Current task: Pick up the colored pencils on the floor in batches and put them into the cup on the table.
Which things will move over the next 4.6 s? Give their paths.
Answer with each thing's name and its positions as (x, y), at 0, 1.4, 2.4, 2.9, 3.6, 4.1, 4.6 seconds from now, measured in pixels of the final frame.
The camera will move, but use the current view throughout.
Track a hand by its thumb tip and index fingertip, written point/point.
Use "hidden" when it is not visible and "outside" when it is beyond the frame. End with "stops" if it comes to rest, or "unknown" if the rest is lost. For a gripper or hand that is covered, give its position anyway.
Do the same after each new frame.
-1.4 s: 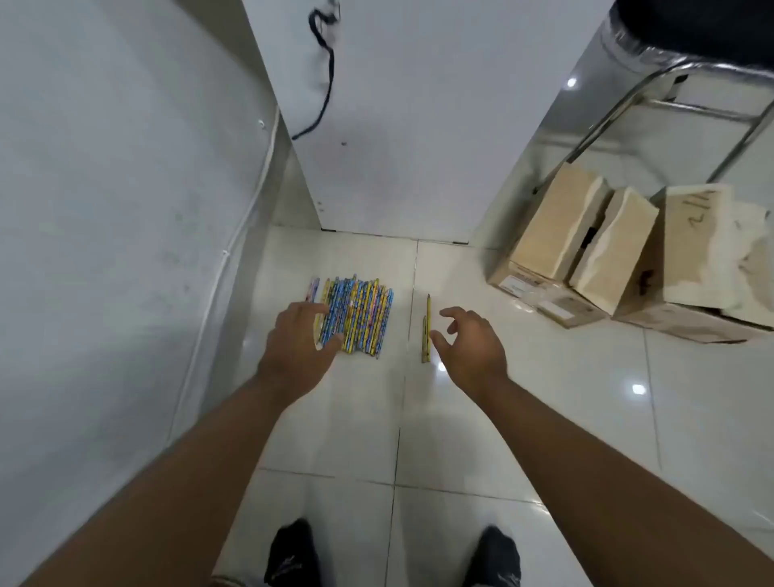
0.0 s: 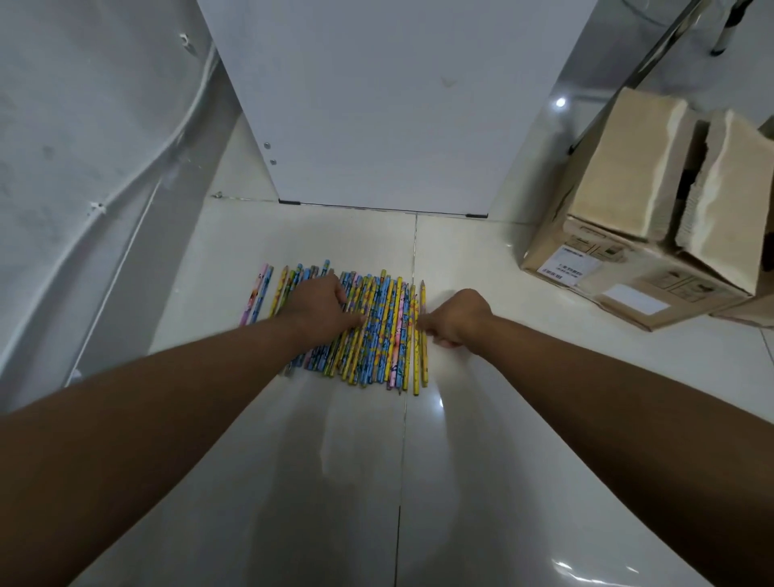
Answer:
bunch of colored pencils: hidden (429, 326) (385, 287) (379, 284) (353, 306) (375, 322) (380, 307)
left hand: (365, 319)/(340, 305) (360, 307)/(348, 325) (387, 295)/(395, 311) (381, 295)/(382, 309) (359, 309)/(352, 329) (354, 305)/(364, 318) (370, 298)/(391, 316)
right hand: (414, 326)/(431, 333) (437, 296)/(434, 319) (500, 288)/(518, 273) (486, 310)/(488, 313) (374, 344)/(401, 341) (392, 332)/(401, 328) (379, 293)/(389, 302)

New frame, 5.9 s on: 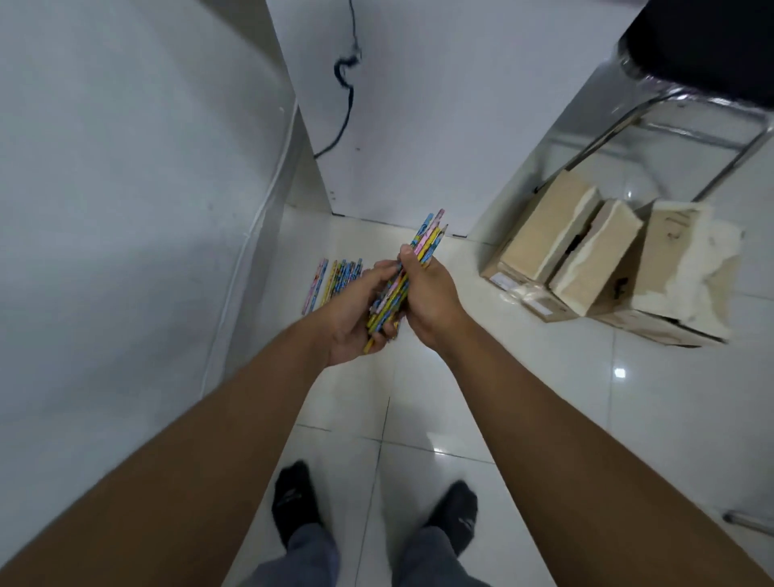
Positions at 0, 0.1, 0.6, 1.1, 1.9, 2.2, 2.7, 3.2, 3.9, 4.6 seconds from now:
bunch of colored pencils: (405, 281) (414, 276) (616, 158) hidden hidden outside outside outside outside outside
left hand: (402, 269)/(406, 295) (405, 261)/(416, 284) (429, 323)/(482, 374) unknown
right hand: (407, 250)/(391, 264) (414, 242)/(399, 250) outside/(653, 31) unknown

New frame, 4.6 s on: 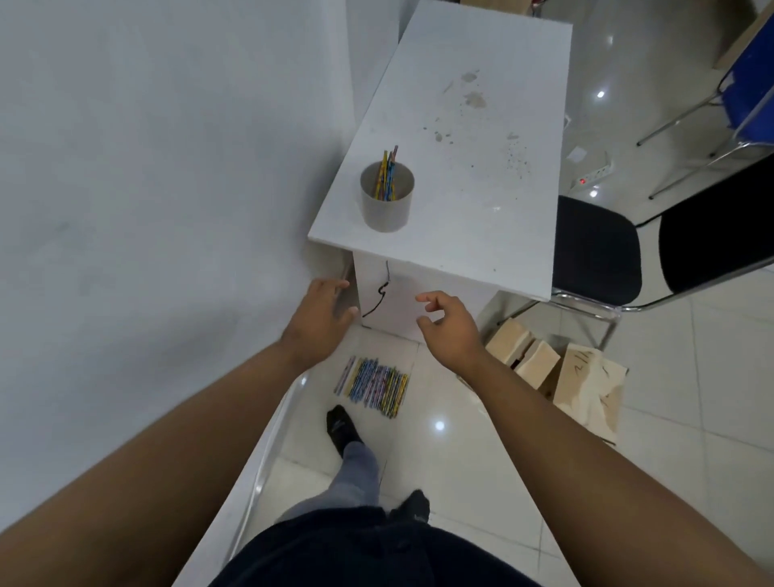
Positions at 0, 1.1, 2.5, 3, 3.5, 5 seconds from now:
left hand: (353, 308)/(344, 283) (340, 378)/(337, 364) (381, 375)/(378, 363) (379, 386)/(371, 375) (376, 370)/(368, 365) (374, 367)/(370, 373)
right hand: (422, 316)/(418, 300) (386, 375)/(397, 367) (394, 381)/(403, 382) (389, 384)/(403, 378) (397, 376)/(397, 379) (402, 370)/(399, 372)

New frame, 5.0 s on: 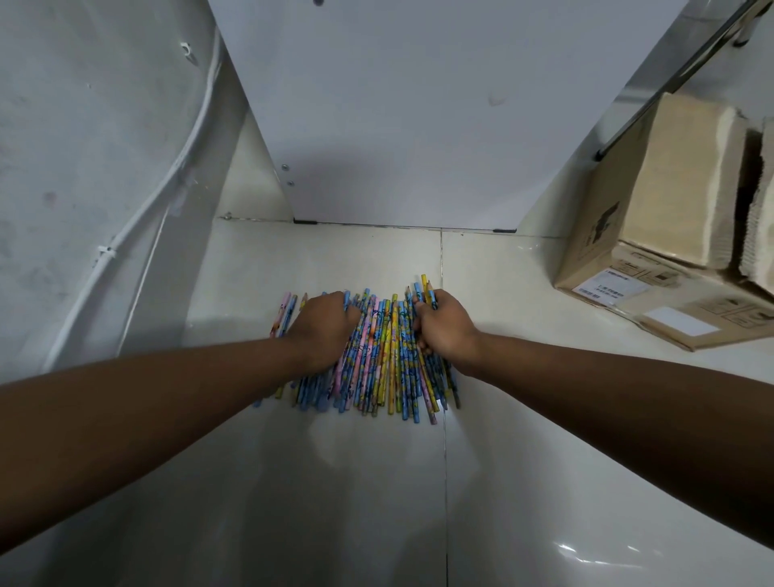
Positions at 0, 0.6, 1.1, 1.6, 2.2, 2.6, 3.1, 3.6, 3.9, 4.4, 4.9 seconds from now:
bunch of colored pencils: (428, 336) (407, 314) (380, 286) (391, 252) (399, 141) outside hidden hidden hidden hidden hidden
left hand: (347, 308)/(338, 326) (362, 262)/(374, 275) (363, 217)/(385, 236) (349, 182)/(399, 228) (369, 201)/(407, 194) (334, 74)/(404, 36) unknown
right hand: (421, 299)/(414, 308) (397, 282)/(389, 287) (373, 257)/(352, 284) (372, 226)/(369, 235) (373, 116)/(373, 152) outside unknown

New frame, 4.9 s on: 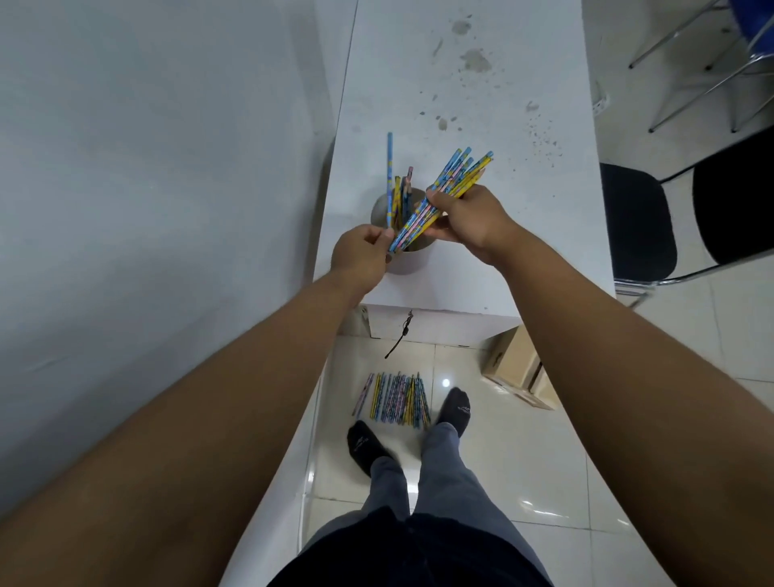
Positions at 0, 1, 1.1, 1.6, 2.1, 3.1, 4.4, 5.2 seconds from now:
bunch of colored pencils: (440, 201) (411, 211) (411, 213) (422, 220) (422, 220) hidden hidden hidden
left hand: (385, 232)/(391, 243) (381, 222)/(387, 218) (382, 227)/(388, 224) (405, 298)/(394, 272) (418, 408)/(407, 385) (381, 408)/(377, 398) (398, 384)/(397, 377) (399, 379)/(392, 373)
right hand: (430, 196)/(426, 204) (425, 196)/(423, 179) (428, 201)/(436, 177) (447, 273)/(461, 231) (468, 388)/(471, 351) (439, 408)/(446, 392) (419, 391)/(427, 388) (417, 389)/(422, 395)

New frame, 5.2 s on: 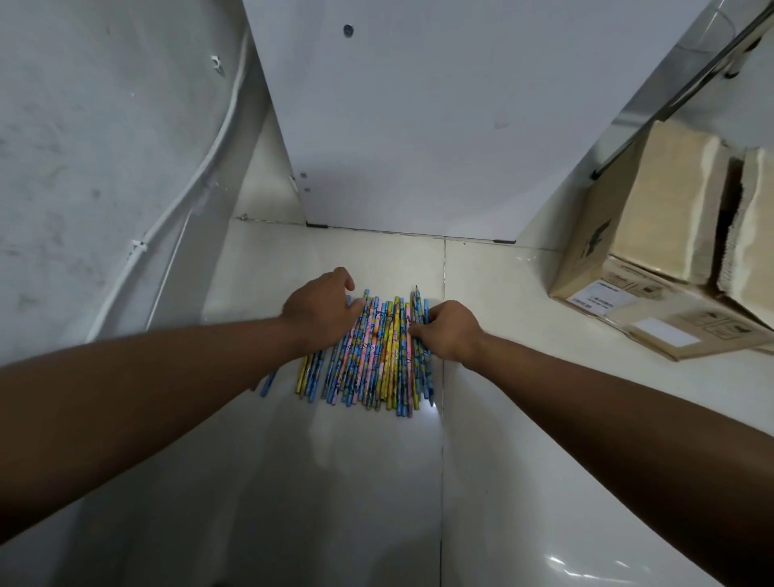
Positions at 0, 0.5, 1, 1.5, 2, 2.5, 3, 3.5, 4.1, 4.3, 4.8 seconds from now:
bunch of blue and pink pencils: (423, 345) (443, 334) (437, 336) (433, 330) (431, 318) (424, 305) (456, 242) hidden hidden hidden hidden
bunch of blue and pink pencils: hidden hidden hidden (354, 328) (352, 317) (364, 300) (322, 270) hidden hidden hidden hidden
left hand: (365, 296)/(350, 287) (371, 302)/(346, 300) (381, 335)/(352, 304) (376, 306)/(362, 316) (376, 288)/(366, 303) (387, 272)/(385, 281) (366, 170)/(353, 224) unknown
right hand: (409, 326)/(421, 341) (414, 312)/(423, 328) (390, 333)/(407, 335) (414, 303)/(418, 322) (418, 289)/(414, 312) (410, 263)/(407, 284) (411, 183)/(423, 215) unknown

